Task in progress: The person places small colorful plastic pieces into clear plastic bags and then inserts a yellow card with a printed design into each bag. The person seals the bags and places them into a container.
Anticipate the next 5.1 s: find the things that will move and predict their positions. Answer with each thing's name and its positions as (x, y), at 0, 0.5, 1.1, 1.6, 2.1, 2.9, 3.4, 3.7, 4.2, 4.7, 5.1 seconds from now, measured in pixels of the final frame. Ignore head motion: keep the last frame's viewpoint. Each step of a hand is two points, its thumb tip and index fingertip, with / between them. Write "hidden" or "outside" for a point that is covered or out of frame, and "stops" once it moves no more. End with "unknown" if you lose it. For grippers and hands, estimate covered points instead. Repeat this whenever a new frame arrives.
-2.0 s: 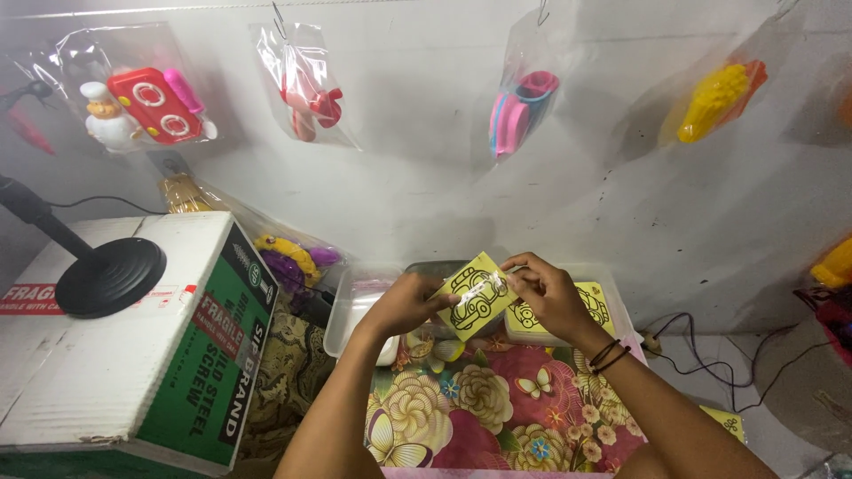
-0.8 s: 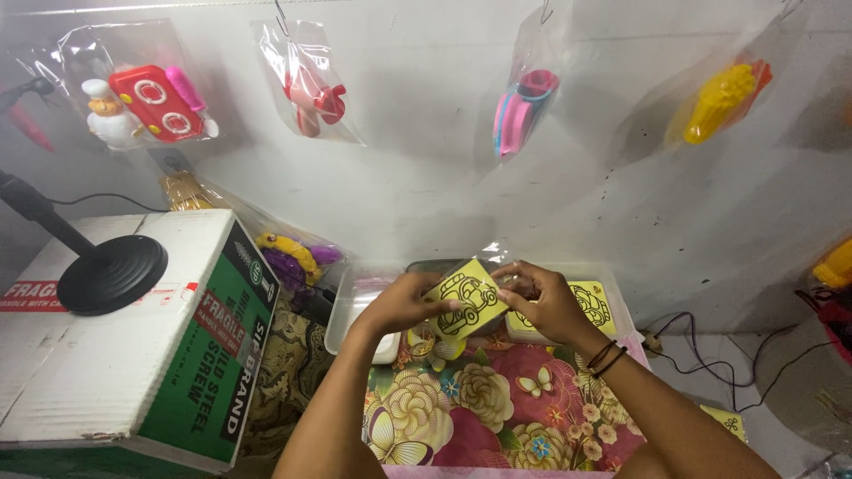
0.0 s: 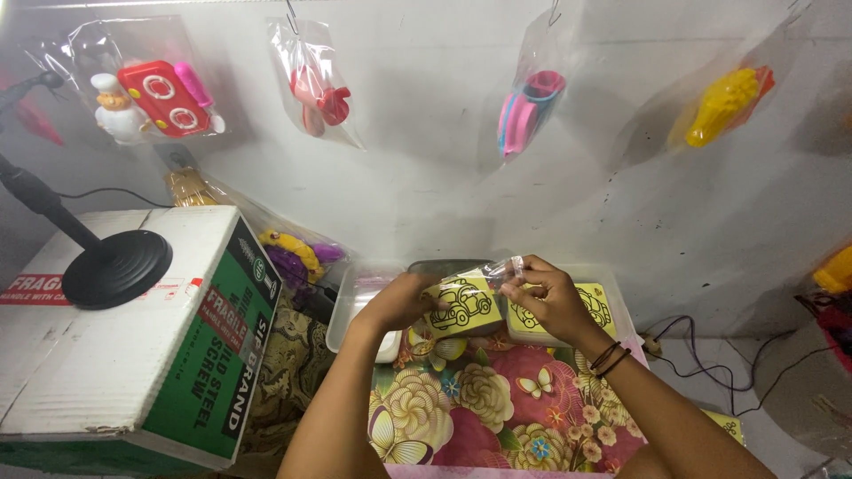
yellow card with car drawing: (462, 303) (425, 286) (422, 288) (420, 288) (419, 289) (417, 292) (418, 290) (423, 290) (458, 323) (474, 335) (480, 337)
clear plastic bag: (477, 295) (440, 279) (436, 281) (433, 280) (432, 283) (431, 285) (433, 282) (438, 282) (475, 313) (493, 327) (499, 329)
thin pale stick: hidden hidden hidden hidden hidden hidden (464, 291) (528, 275) (500, 287) (466, 302) (467, 303)
left hand: (451, 310)/(452, 292) (410, 293)/(409, 282) (410, 292)/(403, 287) (407, 293)/(402, 287) (405, 295)/(402, 289) (404, 295)/(403, 289) (406, 296)/(404, 288) (410, 298)/(407, 290) (439, 328)/(440, 323) (459, 333)/(465, 316) (473, 320)/(473, 319)
right hand: (504, 291)/(502, 293) (500, 304)/(497, 280) (444, 371)/(420, 344) (436, 366)/(422, 344) (432, 363)/(425, 348) (429, 350)/(425, 346) (459, 321)/(457, 317) (517, 279)/(513, 274) (522, 283)/(517, 279) (503, 303)/(498, 292) (493, 311)/(486, 298)

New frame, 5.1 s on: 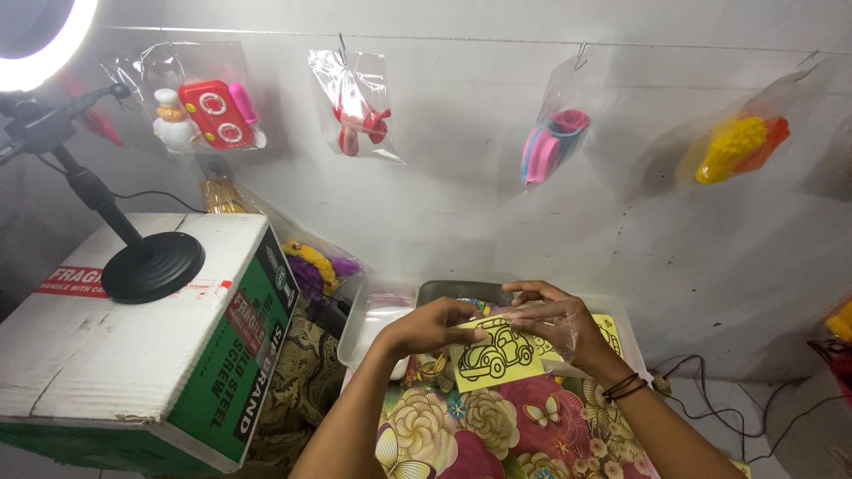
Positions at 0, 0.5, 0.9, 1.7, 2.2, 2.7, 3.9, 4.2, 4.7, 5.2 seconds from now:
yellow card with car drawing: (495, 353) (496, 357) (493, 350) (491, 350) (490, 352) (476, 338) (439, 314) stops
clear plastic bag: (514, 346) (515, 349) (512, 343) (510, 345) (510, 347) (495, 333) (455, 309) stops
thin pale stick: (485, 319) (490, 321) (491, 314) (489, 314) (473, 320) (476, 307) (430, 294) stops
left hand: (489, 336)/(489, 335) (485, 337)/(484, 341) (484, 335)/(485, 338) (482, 335)/(480, 339) (479, 336)/(479, 338) (469, 327)/(469, 329) (433, 304)/(433, 304) stops
right hand: (509, 328)/(503, 316) (508, 329)/(504, 323) (518, 320)/(514, 311) (509, 325)/(494, 319) (506, 326)/(489, 321) (514, 316)/(495, 309) (502, 355)/(512, 351) (502, 356)/(508, 349) stops

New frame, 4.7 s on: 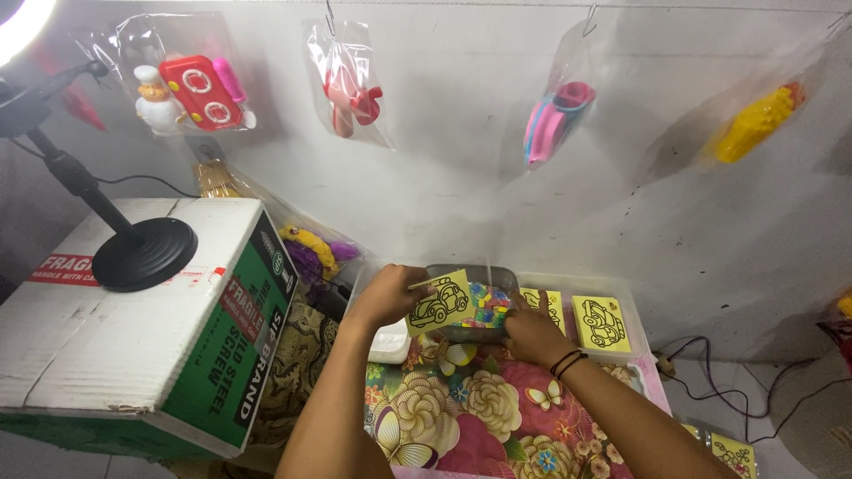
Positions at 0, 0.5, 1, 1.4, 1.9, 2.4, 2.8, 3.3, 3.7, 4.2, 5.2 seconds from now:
yellow card with car drawing: (438, 302) (438, 303) (446, 309) (445, 308) (450, 313) (456, 318) (460, 320) (470, 325) (479, 327) stops
clear plastic bag: (454, 297) (454, 297) (463, 305) (462, 304) (468, 309) (472, 314) (476, 316) (487, 321) (498, 324) stops
thin pale stick: (429, 281) (427, 281) (434, 286) (434, 285) (439, 289) (445, 295) (448, 295) (459, 299) hidden hidden hidden
bunch of small colorful plastic pieces: hidden (504, 306) (532, 293) (533, 290) (524, 295) (514, 302) (498, 313) (497, 321) (494, 327) (492, 329) (482, 329)
left hand: (432, 292)/(431, 292) (432, 293)/(431, 295) (436, 299)/(434, 296) (438, 296)/(433, 295) (438, 303)/(434, 302) (447, 310)/(442, 310) (455, 310)/(452, 310) (469, 315)/(464, 318) (474, 317)/(470, 319) (473, 316)/(469, 318) (471, 330)/(472, 320)
right hand: (508, 340)/(510, 335) (504, 339)/(506, 332) (532, 302)/(519, 279) (531, 292)/(524, 285) (525, 297)/(518, 291) (522, 304)/(517, 299) (512, 314)/(509, 305) (505, 321)/(513, 280) (491, 324)/(510, 321) (508, 321)/(510, 329) (493, 328)/(498, 333)

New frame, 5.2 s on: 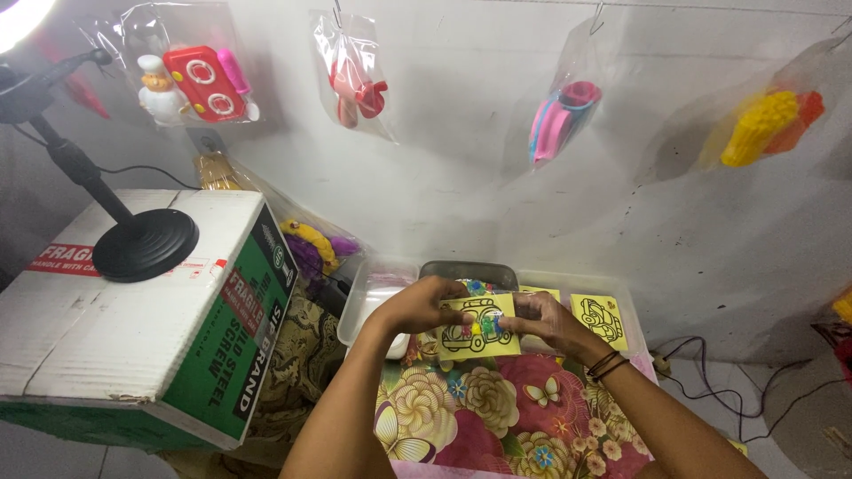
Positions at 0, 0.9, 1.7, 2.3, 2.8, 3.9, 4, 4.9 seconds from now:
yellow card with car drawing: (478, 326) (479, 328) (482, 323) (478, 289) (493, 312) (487, 307) stops
clear plastic bag: (497, 323) (497, 326) (501, 319) (484, 271) (493, 295) (487, 289) stops
bunch of small colorful plastic pieces: (482, 325) (475, 334) (471, 329) (476, 301) (497, 324) (491, 319) stops
left hand: (470, 326)/(472, 316) (471, 328)/(470, 319) (472, 319)/(475, 307) (474, 294)/(465, 277) (482, 302)/(483, 292) (466, 287)/(466, 270) stops
right hand: (493, 324)/(497, 329) (494, 333)/(495, 335) (504, 303)/(498, 310) (506, 297)/(503, 295) (516, 303)/(520, 307) (511, 302)/(512, 304) (512, 302)/(512, 304) (521, 297)/(528, 248)

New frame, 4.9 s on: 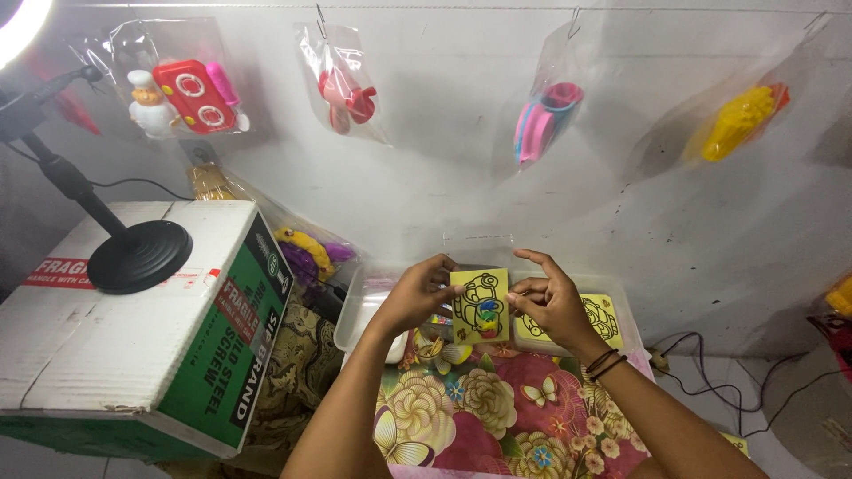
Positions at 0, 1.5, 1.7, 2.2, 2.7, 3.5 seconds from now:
left hand: (458, 291)/(460, 274) (456, 298)/(455, 274) (457, 297)/(453, 274) (458, 299)/(456, 276) (458, 286)/(456, 239) (457, 288)/(457, 263)
right hand: (513, 297)/(519, 249) (515, 296)/(521, 250) (515, 296)/(521, 249) (515, 299)/(524, 243) (516, 296)/(516, 255) (512, 297)/(509, 265)

